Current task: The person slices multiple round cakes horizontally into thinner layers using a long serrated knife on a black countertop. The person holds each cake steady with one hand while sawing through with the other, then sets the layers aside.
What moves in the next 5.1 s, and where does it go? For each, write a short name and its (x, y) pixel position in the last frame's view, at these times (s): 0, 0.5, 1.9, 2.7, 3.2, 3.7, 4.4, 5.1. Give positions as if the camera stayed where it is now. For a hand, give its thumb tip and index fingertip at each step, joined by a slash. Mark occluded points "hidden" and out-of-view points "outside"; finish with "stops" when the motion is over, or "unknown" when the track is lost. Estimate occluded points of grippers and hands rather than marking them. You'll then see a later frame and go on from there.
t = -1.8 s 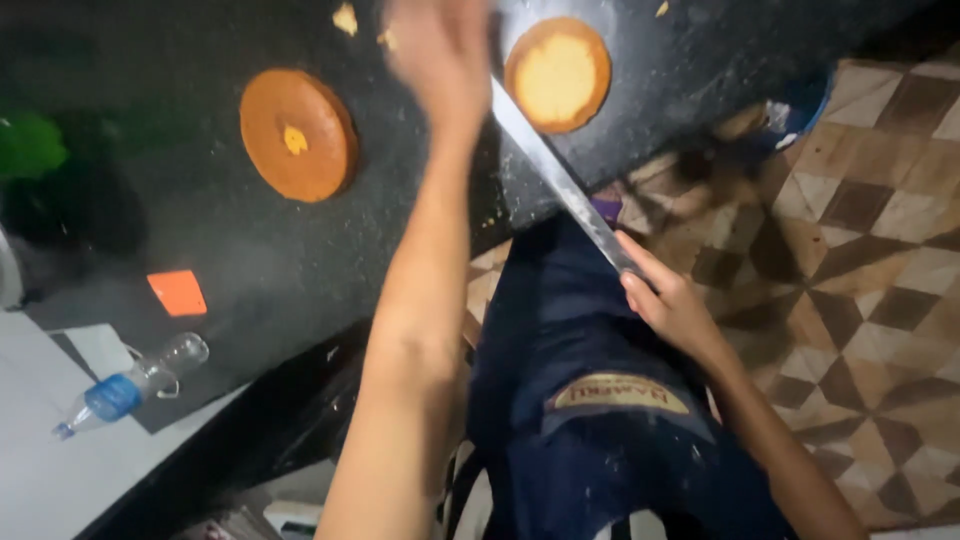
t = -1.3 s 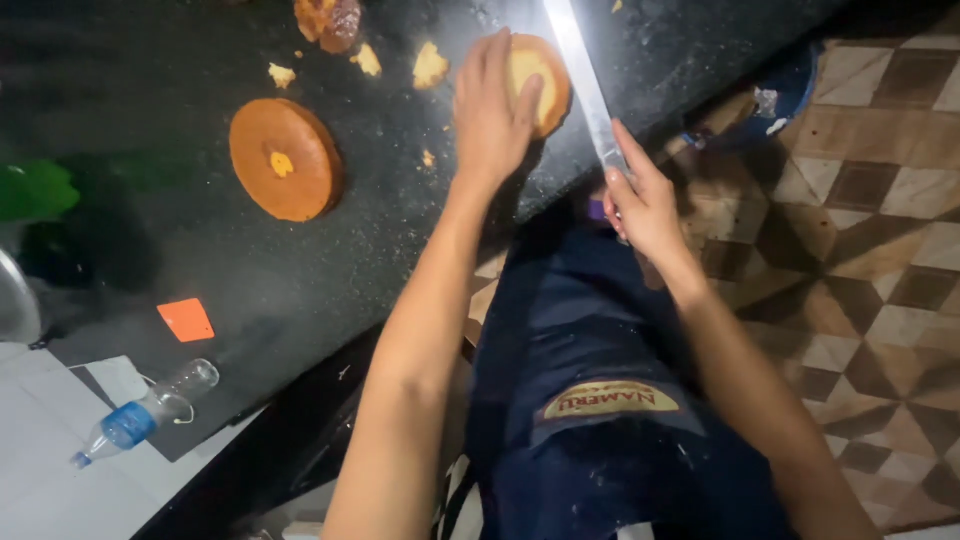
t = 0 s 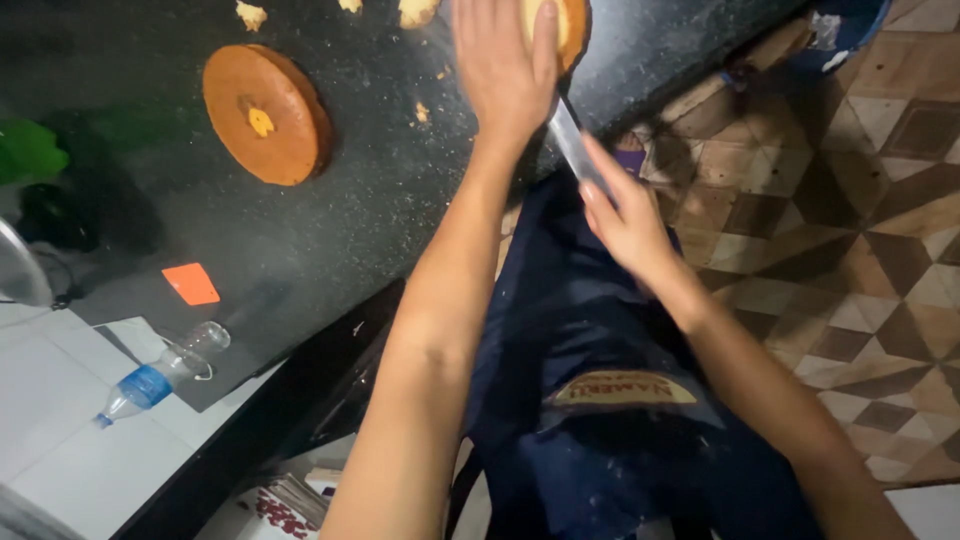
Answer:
long serrated knife: (570, 143) (551, 166) (623, 98) (594, 127) (582, 141) (569, 153) (709, 235) outside
small round sponge cake: (549, 27) (555, 41) (549, 49) (548, 57) (553, 63) (550, 63) (582, 75) outside
left hand: (550, 6)/outside (557, 13)/outside (532, 1)/outside (524, 15)/(508, 3) (528, 20)/(501, 10) (524, 20)/(498, 12) (585, 51)/(556, 20) outside
right hand: (584, 190)/(586, 136) (597, 222)/(592, 175) (629, 162)/(642, 105) (605, 190)/(611, 135) (597, 195)/(597, 137) (594, 207)/(595, 159) (797, 325)/(787, 267) outside

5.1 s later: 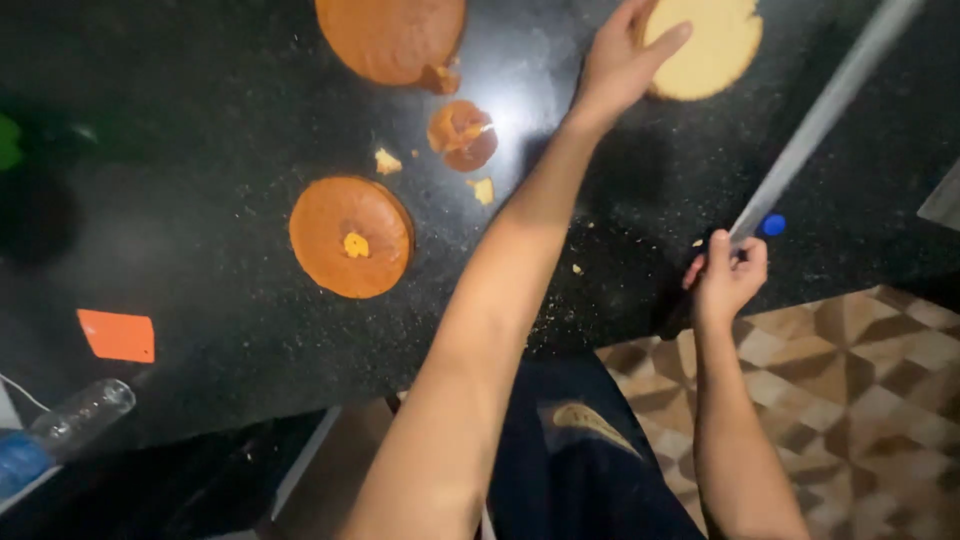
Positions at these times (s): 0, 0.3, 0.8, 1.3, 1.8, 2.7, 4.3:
long serrated knife: (802, 147) (791, 170) (772, 158) (756, 165) (745, 172) (660, 281) (653, 297)
small round sponge cake: (701, 42) (658, 59) (658, 59) (658, 59) (658, 59) hidden hidden
large round yellow sponge cake: (390, 30) (390, 30) (377, 86) (472, 47) (519, 84) (606, 241) (660, 237)
left hand: (678, 38)/(664, 3) (534, 112)/(501, 69) (379, 90)/(324, 66) (434, 5)/outside (486, 67)/(445, 30) (560, 239)/(521, 210) (651, 217)/(621, 188)
right hand: (716, 232)/(720, 245) (723, 244)/(719, 261) (710, 238)/(709, 257) (702, 234)/(704, 251) (698, 229)/(700, 241) (657, 349)/(650, 352) (647, 323)/(659, 279)

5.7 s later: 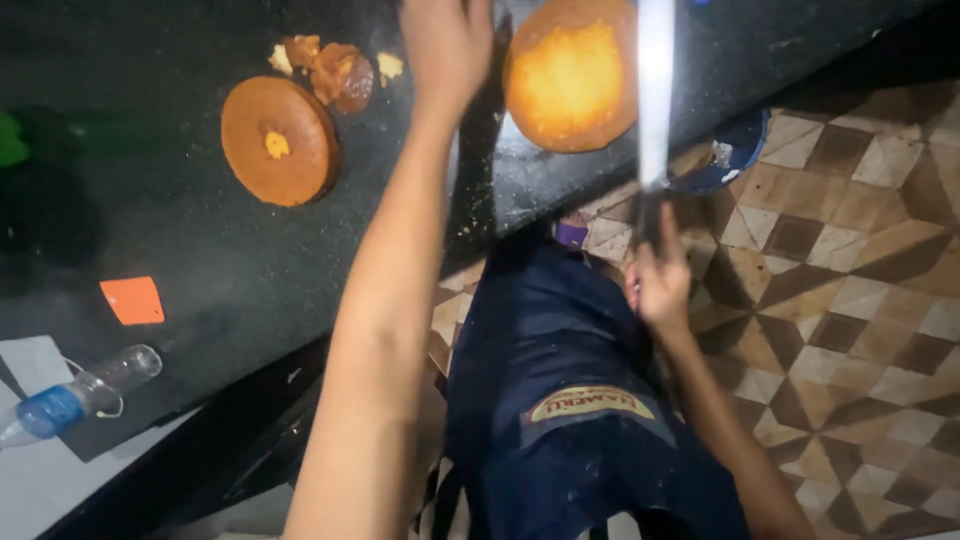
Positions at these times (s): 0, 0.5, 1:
long serrated knife: (654, 120) (628, 134) (604, 185)
large round yellow sponge cake: (571, 75) (543, 93) (555, 101)
left hand: outside (528, 130)/(471, 82) (578, 73)/(545, 34)
right hand: (637, 252)/(658, 204) (626, 175)/(644, 125) (599, 265)/(617, 221)

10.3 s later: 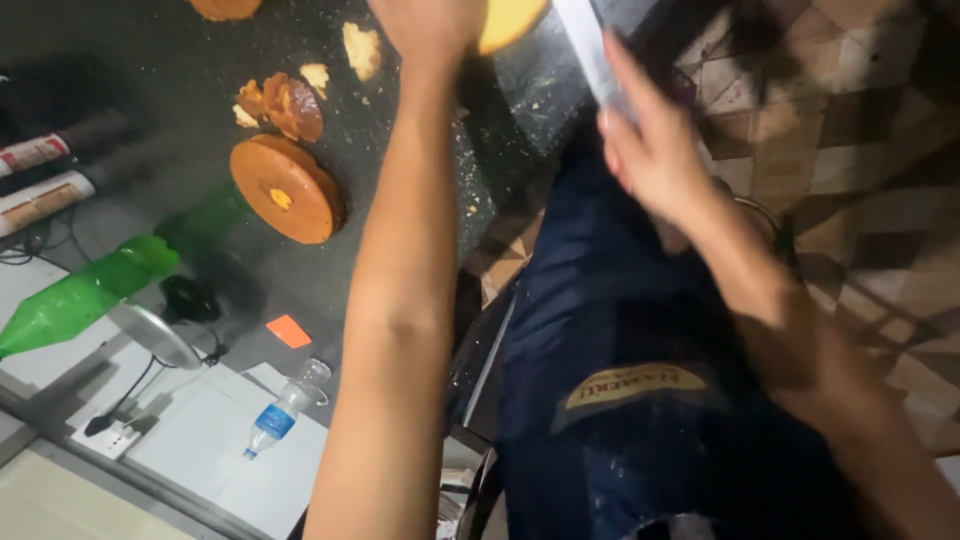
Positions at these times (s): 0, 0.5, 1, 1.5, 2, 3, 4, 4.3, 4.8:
long serrated knife: (594, 60) (608, 28) (575, 116) (538, 165) (598, 150) outside outside outside outside
large round yellow sponge cake: hidden (473, 17) (482, 14) (491, 11) outside outside (533, 3) outside (206, 76)
right hand: (601, 123)/(606, 48) (605, 62)/outside (593, 184)/(598, 120) (583, 232)/(572, 179) (680, 239)/(663, 192) outside outside outside (672, 102)/(698, 37)

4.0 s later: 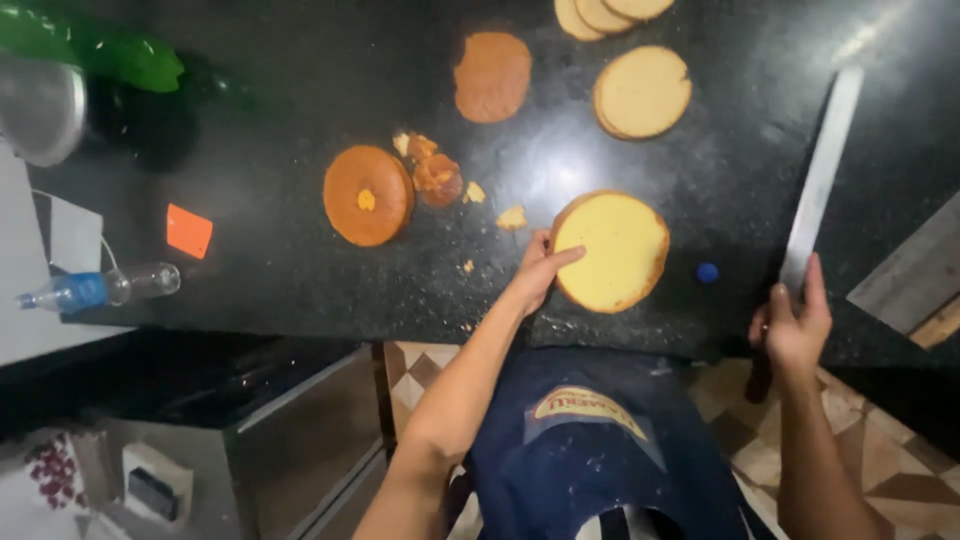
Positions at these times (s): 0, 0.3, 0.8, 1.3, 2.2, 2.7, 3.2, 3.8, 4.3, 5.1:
long serrated knife: (810, 218) (838, 260) (686, 293) (616, 279) (530, 260) (532, 322) (503, 316) (492, 322) (484, 329) (562, 271)
large round yellow sponge cake: (609, 251) (542, 161) (394, 70) hidden hidden hidden hidden hidden hidden hidden
round brown cake with yellow spot: (367, 195) (367, 195) (367, 195) (399, 223) (458, 256) (458, 258) (454, 254) (444, 251) (448, 251) (492, 242)
left hand: (580, 246)/(565, 233) (493, 166)/(500, 148) (367, 125)/(353, 108) (421, 252)/(387, 243) (469, 292)/(428, 269) (481, 252)/(441, 212) (472, 248)/(445, 218) (462, 242)/(444, 224) (466, 240)/(442, 215) (504, 225)/(480, 191)
right hand: (779, 287)/(813, 251) (788, 294)/(837, 270) (636, 366)/(671, 348) (600, 354)/(621, 331) (535, 315)/(547, 277) (540, 376)/(549, 337) (509, 362)/(517, 323) (499, 363)/(505, 325) (502, 376)/(503, 338) (564, 324)/(578, 290)

